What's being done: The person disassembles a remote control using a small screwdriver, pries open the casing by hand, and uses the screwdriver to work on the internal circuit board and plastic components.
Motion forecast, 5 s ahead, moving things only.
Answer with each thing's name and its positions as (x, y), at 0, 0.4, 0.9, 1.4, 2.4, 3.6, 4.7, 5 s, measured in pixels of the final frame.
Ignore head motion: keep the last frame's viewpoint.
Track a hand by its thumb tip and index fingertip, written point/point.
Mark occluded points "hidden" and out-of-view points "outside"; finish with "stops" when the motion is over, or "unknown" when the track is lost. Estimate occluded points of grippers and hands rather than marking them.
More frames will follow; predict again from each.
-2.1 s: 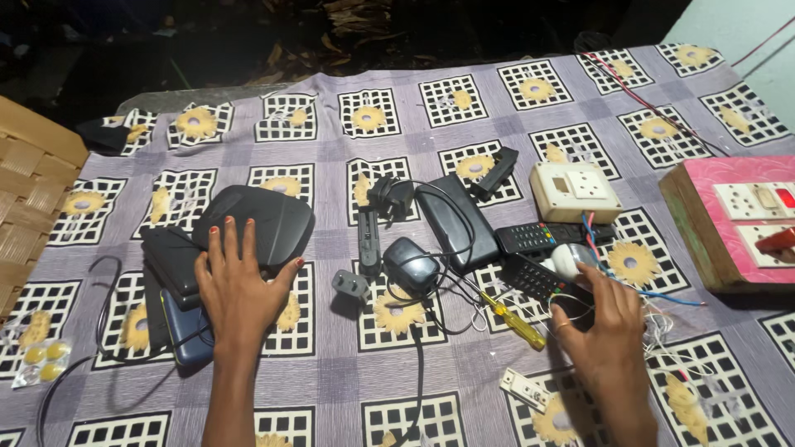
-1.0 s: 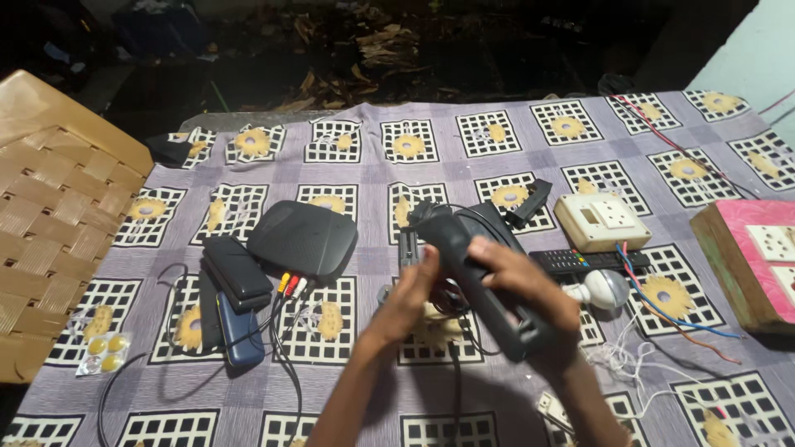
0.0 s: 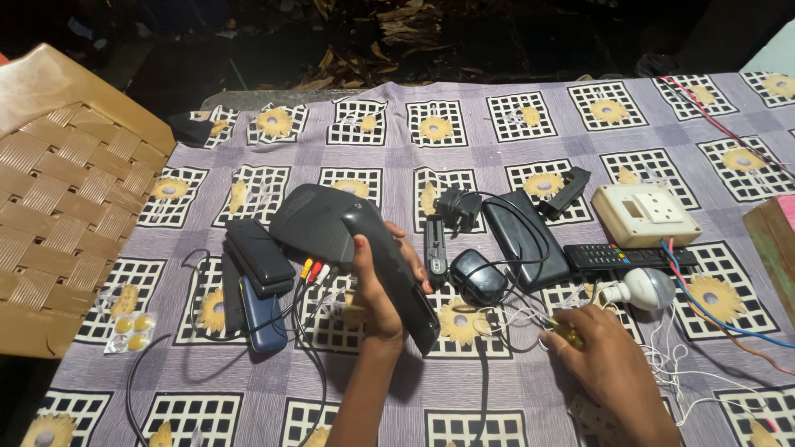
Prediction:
black remote control with open battery compartment: (394, 278) (386, 268) (394, 261) (395, 258) (360, 262) (366, 267) stops
small yellow-handled screwdriver: (556, 325) (572, 336) (623, 351) (656, 250) (458, 304) (457, 294) (449, 301) (445, 309)
left hand: (352, 242)/(401, 238) (361, 235)/(378, 248) (365, 231)/(382, 231) (358, 231)/(379, 230) (343, 232)/(347, 236) (359, 248)/(353, 253) (366, 251)/(361, 250) (361, 251)/(358, 247)
right hand: (543, 337)/(561, 321) (578, 360)/(594, 347) (649, 374)/(625, 340) (646, 278)/(643, 247) (461, 318)/(455, 298) (454, 309)/(449, 295) (454, 317)/(442, 298) (451, 321)/(442, 304)

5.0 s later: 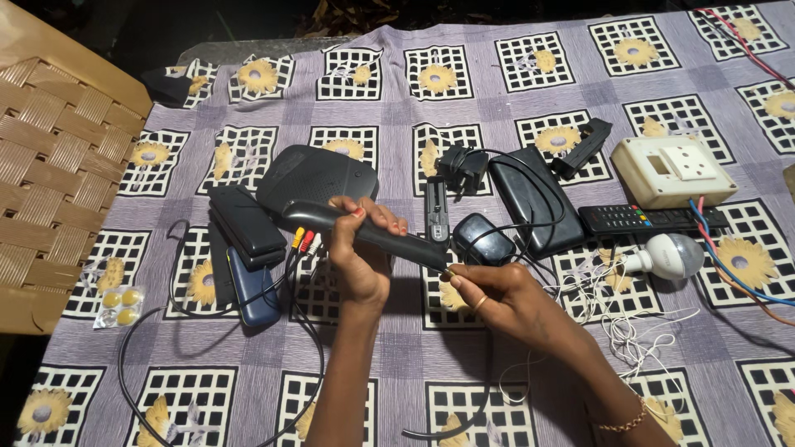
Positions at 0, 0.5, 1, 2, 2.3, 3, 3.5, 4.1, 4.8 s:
black remote control with open battery compartment: (368, 235) (368, 228) (363, 226) (350, 237) (351, 238) (355, 240) (353, 236) (365, 231) (385, 234)
small yellow-handled screwdriver: (452, 276) (452, 275) (464, 281) (451, 280) (452, 281) (445, 281) (446, 289) (462, 274) (461, 314)
left hand: (360, 213)/(357, 209) (364, 204)/(363, 196) (323, 195)/(348, 177) (285, 209)/(333, 190) (286, 210)/(334, 193) (296, 208)/(340, 198) (312, 200)/(353, 192) (311, 194)/(361, 203) (355, 193)/(403, 206)
right hand: (459, 286)/(449, 269) (457, 289)/(446, 275) (452, 284)/(447, 280) (448, 291)/(446, 280) (448, 292)/(448, 283) (445, 294)/(444, 289) (444, 295)/(445, 296) (457, 284)/(461, 273) (449, 318)/(457, 314)

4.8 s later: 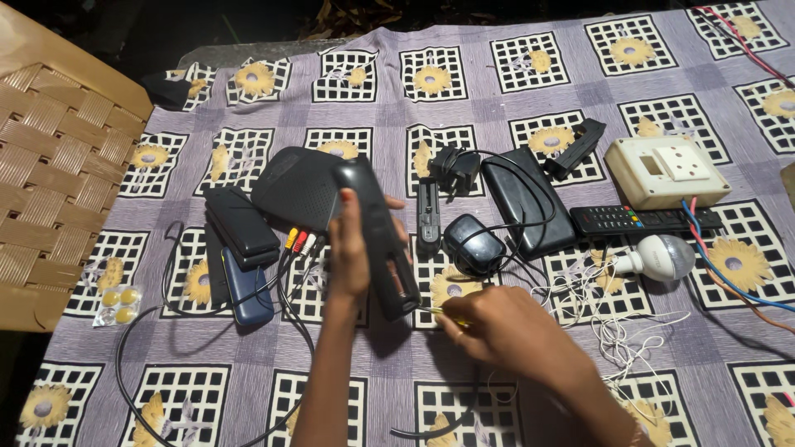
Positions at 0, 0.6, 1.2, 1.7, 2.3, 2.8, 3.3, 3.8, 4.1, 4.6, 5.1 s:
black remote control with open battery compartment: (376, 238) (380, 255) (391, 260) (389, 265) (381, 256) (381, 240) (423, 224) (425, 228) (420, 231) (419, 232) (403, 228)
small yellow-handled screwdriver: (452, 317) (443, 290) (449, 296) (441, 298) (430, 288) (452, 271) (481, 264) (488, 263) (485, 273) (485, 276) (489, 254)
left hand: (345, 198)/(395, 210) (364, 193)/(413, 187) (380, 199)/(417, 229) (386, 205)/(414, 225) (373, 200)/(406, 215) (340, 202)/(384, 189) (443, 247)/(416, 189) (447, 265)/(414, 192) (445, 273)/(416, 195) (444, 273)/(418, 196) (441, 255)/(404, 197)
right hand: (440, 322)/(449, 317) (444, 306)/(437, 290) (445, 306)/(440, 295) (440, 307)/(432, 297) (434, 301)/(425, 289) (442, 287)/(440, 266) (460, 293)/(464, 248) (474, 288)/(474, 250) (478, 296)/(467, 255) (485, 293)/(468, 252) (474, 274)/(475, 240)

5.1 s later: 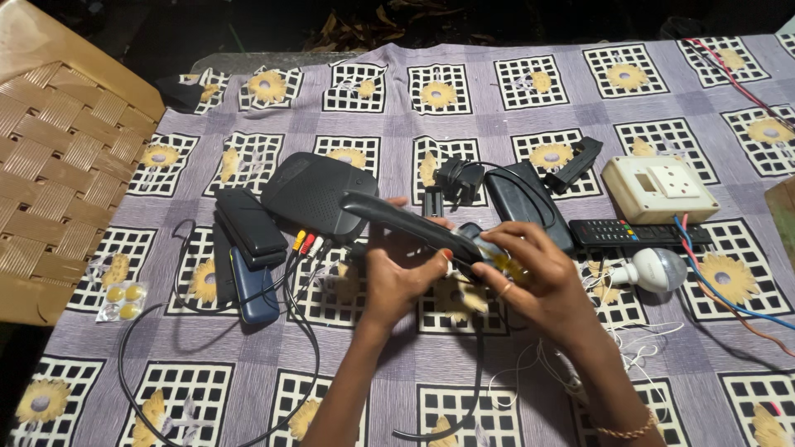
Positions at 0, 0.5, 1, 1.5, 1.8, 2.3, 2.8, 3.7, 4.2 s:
black remote control with open battery compartment: (412, 228) (404, 227) (412, 229) (405, 225) (409, 223) (413, 224) (412, 229) (404, 229) (435, 243)
small yellow-handled screwdriver: (494, 256) (457, 265) (468, 268) (448, 259) (477, 261) (476, 267) (476, 269) (461, 264) (472, 261)
left hand: (448, 255)/(414, 199) (445, 259)/(405, 207) (454, 261)/(436, 221) (445, 243)/(418, 214) (444, 241)/(425, 211) (457, 246)/(419, 204) (457, 246)/(422, 210) (448, 241)/(410, 212) (471, 266)/(437, 219)
right hand: (479, 275)/(482, 242) (463, 287)/(450, 255) (472, 290)/(457, 257) (453, 282)/(446, 249) (477, 273)/(470, 251) (477, 281)/(468, 258) (473, 281)/(465, 257) (464, 283)/(458, 254) (474, 278)/(465, 254)

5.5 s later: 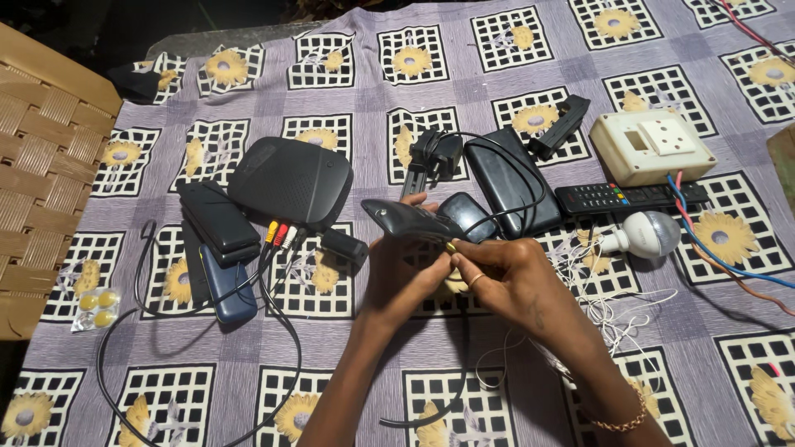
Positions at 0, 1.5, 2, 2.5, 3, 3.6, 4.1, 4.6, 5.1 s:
black remote control with open battery compartment: (410, 223) (372, 210) (445, 258) (448, 266) (470, 236) (430, 236) (435, 244) (438, 237) (451, 241)
small yellow-handled screwdriver: (455, 251) (482, 262) (479, 297) (478, 279) (507, 250) (510, 288) (484, 296) (483, 308) (495, 315)
left hand: (450, 256)/(441, 226) (382, 226)/(397, 194) (433, 259)/(447, 264) (462, 314)/(449, 223) (482, 266)/(467, 195) (432, 219)/(409, 186) (431, 227)/(400, 200) (453, 245)/(415, 218) (464, 260)/(427, 215)
right hand: (460, 264)/(454, 245) (465, 278)/(489, 264) (475, 331)/(441, 263) (463, 302)/(455, 239) (487, 271)/(484, 208) (514, 313)/(505, 269) (489, 325)/(485, 289) (487, 329)/(483, 303) (506, 338)/(492, 316)

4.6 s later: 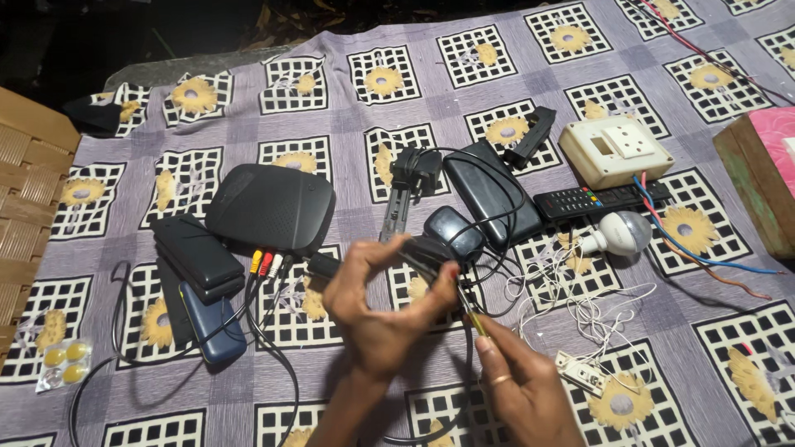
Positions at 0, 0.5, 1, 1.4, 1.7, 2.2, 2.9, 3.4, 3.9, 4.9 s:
black remote control with open battery compartment: (431, 258) (444, 262) (432, 257) (445, 260) (438, 253) (438, 260) (449, 268) (474, 279) (498, 303) (438, 273)
small yellow-handled screwdriver: (476, 323) (488, 328) (483, 334) (488, 317) (485, 313) (471, 313) (493, 303) (525, 312) (559, 321) (506, 292)
left hand: (447, 265)/(407, 241) (458, 279)/(419, 238) (446, 265)/(406, 236) (452, 278)/(426, 228) (451, 267)/(411, 224) (456, 271)/(405, 251) (452, 294)/(443, 237) (476, 307)/(464, 261) (540, 385)/(553, 340) (446, 298)/(438, 247)
right hand: (482, 344)/(475, 317) (502, 350)/(485, 330) (490, 355)/(480, 330) (492, 335)/(480, 317) (487, 325)/(488, 303) (464, 319)/(469, 294) (503, 315)/(479, 298) (536, 330)/(521, 322) (546, 302)/(543, 305) (465, 323)/(498, 304)

